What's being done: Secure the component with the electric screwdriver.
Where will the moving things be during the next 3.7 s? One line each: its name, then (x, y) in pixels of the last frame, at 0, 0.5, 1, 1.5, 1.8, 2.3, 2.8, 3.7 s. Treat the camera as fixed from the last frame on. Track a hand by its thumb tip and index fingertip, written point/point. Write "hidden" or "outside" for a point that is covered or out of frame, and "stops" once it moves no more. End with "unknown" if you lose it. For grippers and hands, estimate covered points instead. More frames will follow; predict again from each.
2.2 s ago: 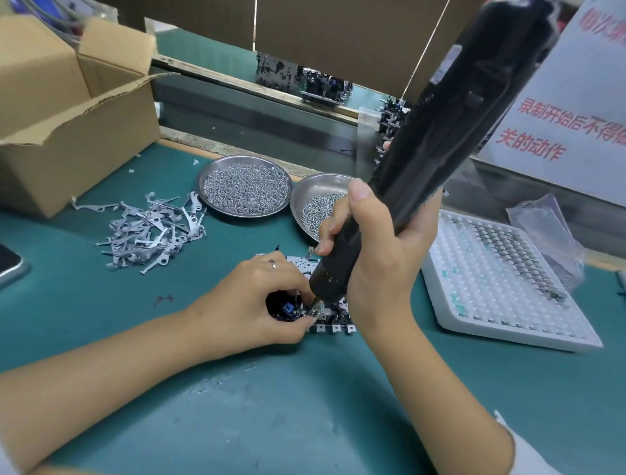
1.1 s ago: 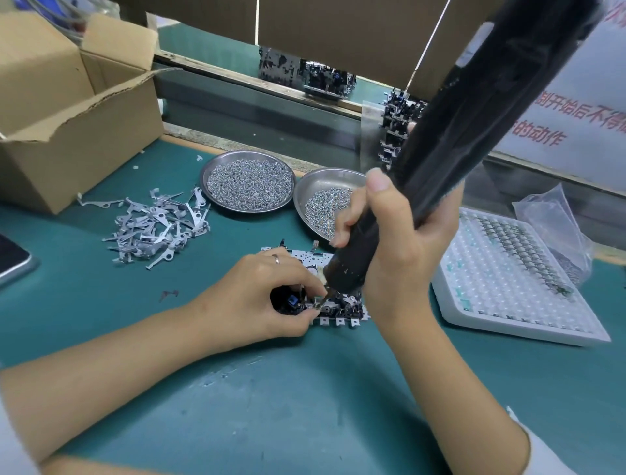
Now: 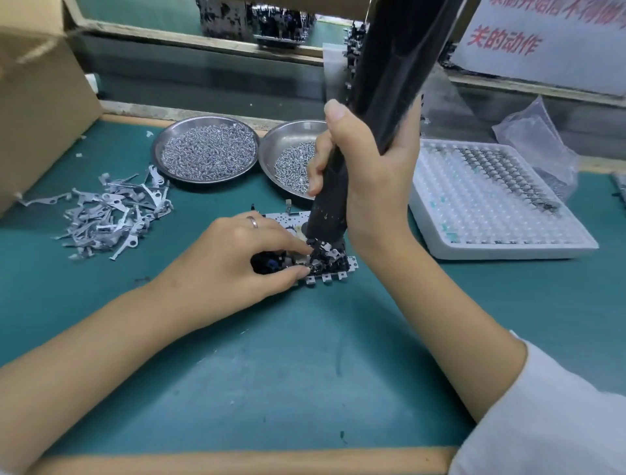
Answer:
black electric screwdriver: (381, 98) (369, 115) (366, 112) (381, 90) outside stops
left hand: (309, 271)/(313, 253) (301, 266)/(303, 253) (302, 267)/(306, 251) (308, 289)/(305, 234) (301, 254)/(293, 225) (303, 244)/(290, 211) (315, 273)/(311, 238) (237, 184)/(254, 195)
right hand: (322, 110)/(355, 104) (325, 111)/(356, 108) (322, 108)/(359, 101) (342, 130)/(360, 106) (343, 195)/(343, 173) (343, 202)/(328, 194) (337, 206)/(322, 199) (243, 291)/(239, 263)

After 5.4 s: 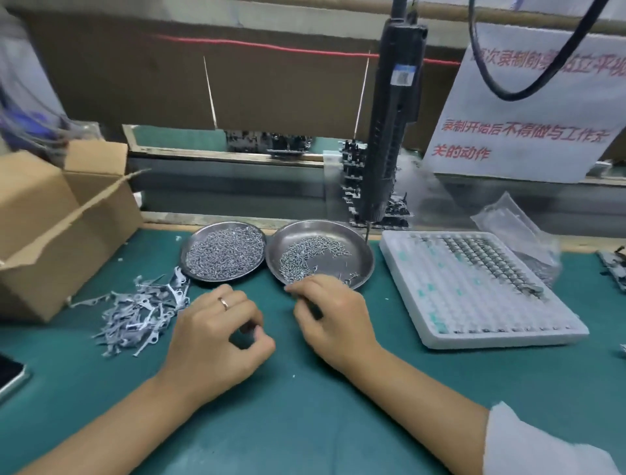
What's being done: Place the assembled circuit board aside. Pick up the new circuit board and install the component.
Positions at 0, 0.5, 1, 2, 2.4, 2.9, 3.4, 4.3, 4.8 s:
black and silver circuit board assembly: hidden hidden hidden (274, 349) (283, 328) (281, 329) (281, 331) (287, 330) (287, 330)
flat silver metal lever: hidden hidden hidden hidden hidden (172, 284) (272, 318) (292, 319) (292, 331)
left hand: (255, 321)/(251, 330) (366, 212)/(367, 209) (353, 190)/(350, 184) (217, 304)/(205, 293) (187, 298)/(186, 292) (169, 286)/(175, 273) (247, 323)/(270, 310) (280, 316)/(299, 306) (285, 338)/(288, 322)
right hand: (300, 295)/(288, 288) (316, 283)/(305, 271) (324, 280)/(311, 264) (262, 389)/(259, 331) (275, 364)/(261, 319) (274, 354)/(265, 319) (302, 308)/(287, 288) (304, 310)/(295, 304) (306, 324)/(300, 315)

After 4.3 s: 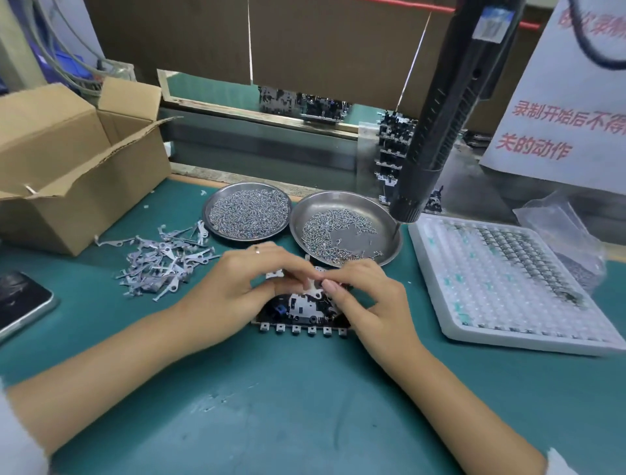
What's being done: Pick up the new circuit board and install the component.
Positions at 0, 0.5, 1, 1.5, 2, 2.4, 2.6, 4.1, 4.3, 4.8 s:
flat silver metal lever: (313, 288) (311, 301) (305, 305) stops
left hand: (302, 283)/(323, 276) (303, 306)/(309, 290) (297, 304)/(308, 287) (296, 306)/(307, 289) (299, 309)/(308, 293) (300, 309)/(310, 294) (303, 307)/(310, 292) (245, 212)/(247, 209) (262, 223)/(264, 218) (272, 220)/(277, 209)
right hand: (326, 281)/(316, 274) (326, 296)/(321, 285) (321, 306)/(313, 295) (314, 312)/(310, 301) (332, 314)/(314, 311) (321, 307)/(316, 305) (333, 288)/(325, 283) (334, 284)/(328, 279) (341, 267)/(331, 258) (344, 251)/(343, 250)

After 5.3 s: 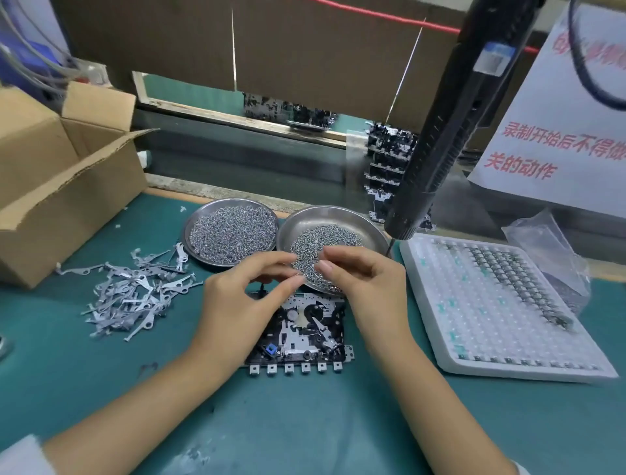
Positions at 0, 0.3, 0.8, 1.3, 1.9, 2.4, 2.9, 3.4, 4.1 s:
small silver and green component: hidden hidden hidden hidden hidden hidden hidden (495, 295) (325, 290)
left hand: (303, 280)/(299, 256) (310, 284)/(303, 254) (309, 280)/(304, 258) (309, 282)/(304, 258) (299, 275)/(303, 254) (296, 276)/(298, 264) (299, 275)/(298, 262) (300, 277)/(303, 264) (315, 293)/(323, 273)
right hand: (318, 266)/(320, 250) (304, 271)/(307, 258) (305, 271)/(305, 258) (304, 274)/(305, 260) (319, 266)/(303, 250) (494, 303)/(475, 298) (569, 322)/(531, 306) (493, 296)/(487, 294) (326, 300)/(327, 280)

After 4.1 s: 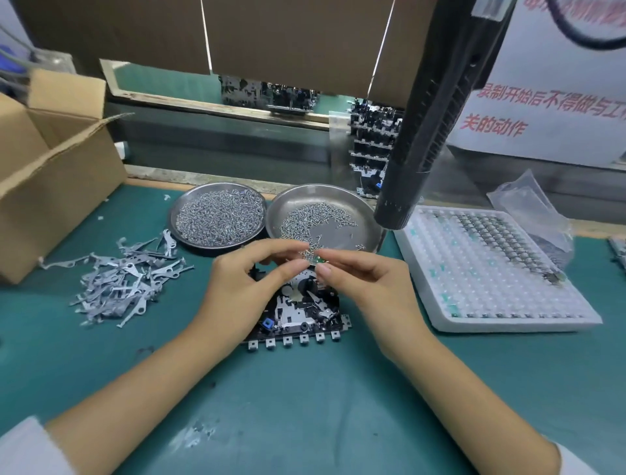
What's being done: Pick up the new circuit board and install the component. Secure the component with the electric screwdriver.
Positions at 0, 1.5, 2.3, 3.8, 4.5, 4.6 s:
black electric screwdriver: (442, 93) (442, 93) (442, 93) (442, 93) (394, 144) (386, 147)
small silver and green component: (317, 261) (314, 269) (292, 321) (297, 321) stops
left hand: (307, 263)/(313, 242) (314, 272)/(314, 236) (262, 259)/(280, 256) (302, 335)/(304, 317) stops
right hand: (318, 271)/(318, 251) (318, 270)/(310, 256) (295, 325)/(290, 317) (405, 205)/(450, 178) (329, 160)/(351, 169) (321, 173)/(343, 181)

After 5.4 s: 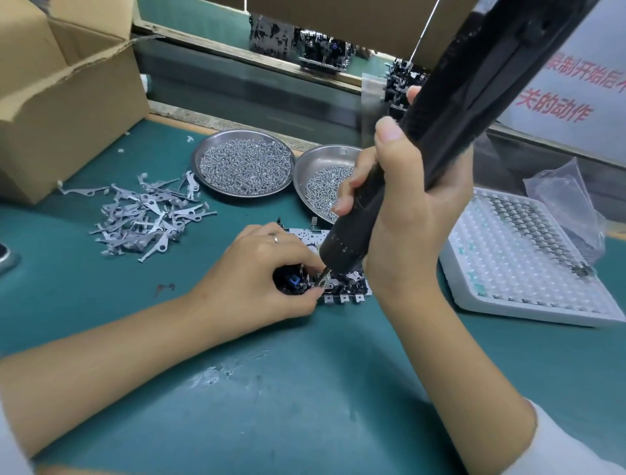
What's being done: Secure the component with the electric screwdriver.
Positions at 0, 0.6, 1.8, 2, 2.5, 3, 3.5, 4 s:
black electric screwdriver: (440, 122) (439, 122) (466, 107) stops
black and silver circuit board assembly: (317, 266) (317, 267) (322, 267) (319, 266) (319, 268) (319, 268) (314, 269) (437, 381)
left hand: (324, 290)/(324, 275) (324, 292)/(325, 279) (319, 288)/(318, 275) (318, 284)/(304, 281) (320, 285)/(295, 284) (327, 278)/(310, 269) (292, 211)/(295, 210) (313, 254)/(315, 244)
right hand: (374, 127)/(397, 125) (368, 131)/(393, 135) (370, 226)/(362, 217) (352, 234)/(334, 233) (348, 238)/(331, 237) (353, 240)/(332, 238) (274, 300)/(275, 277) (401, 423)/(398, 398)

